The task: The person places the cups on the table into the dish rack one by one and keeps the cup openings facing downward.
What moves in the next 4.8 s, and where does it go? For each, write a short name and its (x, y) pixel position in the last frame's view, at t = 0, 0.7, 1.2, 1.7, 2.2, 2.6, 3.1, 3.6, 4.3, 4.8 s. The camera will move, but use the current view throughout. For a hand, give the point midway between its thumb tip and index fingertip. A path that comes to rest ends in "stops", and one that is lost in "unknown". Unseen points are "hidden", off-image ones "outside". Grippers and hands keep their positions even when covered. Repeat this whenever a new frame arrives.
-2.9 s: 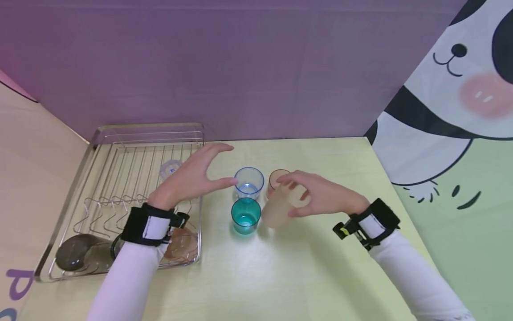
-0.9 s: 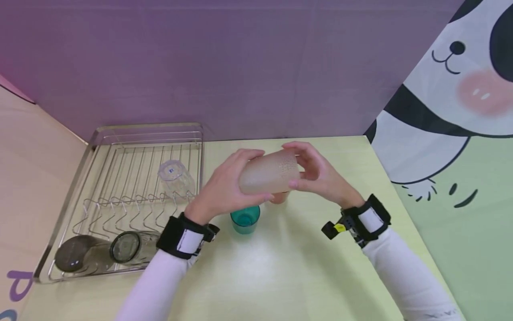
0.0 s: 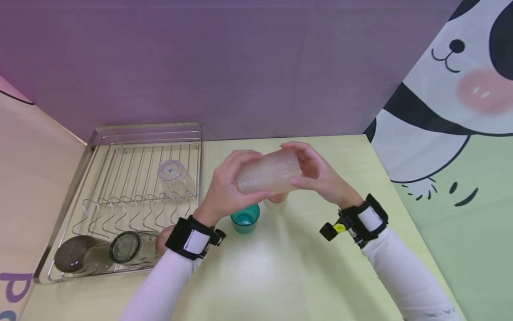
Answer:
tall frosted peach cup: (268, 174) (262, 172) (243, 165) (206, 157) (183, 153) (168, 154) (147, 146) (134, 147) (130, 152) (134, 159)
left hand: (266, 176) (258, 174) (238, 167) (203, 158) (179, 154) (165, 154) (144, 147) (129, 144) (127, 145) (134, 153)
right hand: (285, 162) (280, 163) (288, 161) (304, 160) (309, 159) (315, 160) (325, 160) (330, 163) stops

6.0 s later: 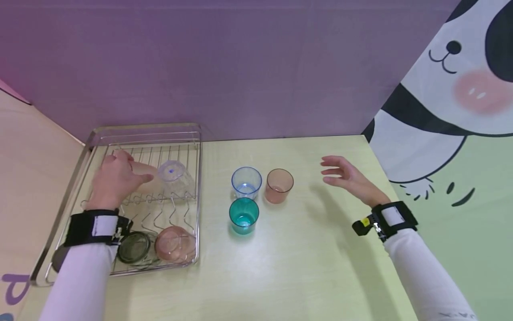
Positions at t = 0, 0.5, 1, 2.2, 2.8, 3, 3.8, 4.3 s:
left hand: (142, 170) (147, 175) (150, 175) (152, 171) (152, 167) (150, 165) (163, 149) unknown
right hand: (324, 168) (325, 169) (323, 169) (321, 169) (323, 167) (324, 166) (319, 156) unknown

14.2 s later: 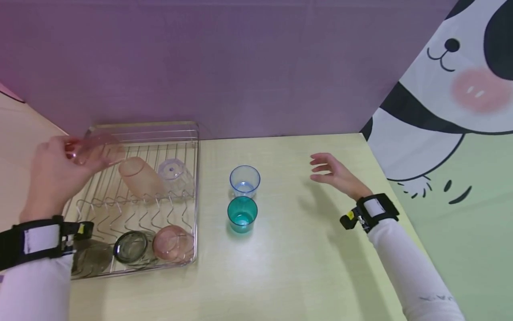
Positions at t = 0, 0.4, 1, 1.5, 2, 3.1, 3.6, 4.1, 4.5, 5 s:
clear pink cup: (96, 151) (98, 155) (102, 166) (105, 172) (109, 179) (112, 182) stops
left hand: (96, 148) (92, 151) (101, 162) (108, 167) (113, 172) (119, 173) (119, 172) (115, 170) (110, 167) (111, 153)
right hand: (313, 166) (310, 171) (310, 173) (310, 173) stops

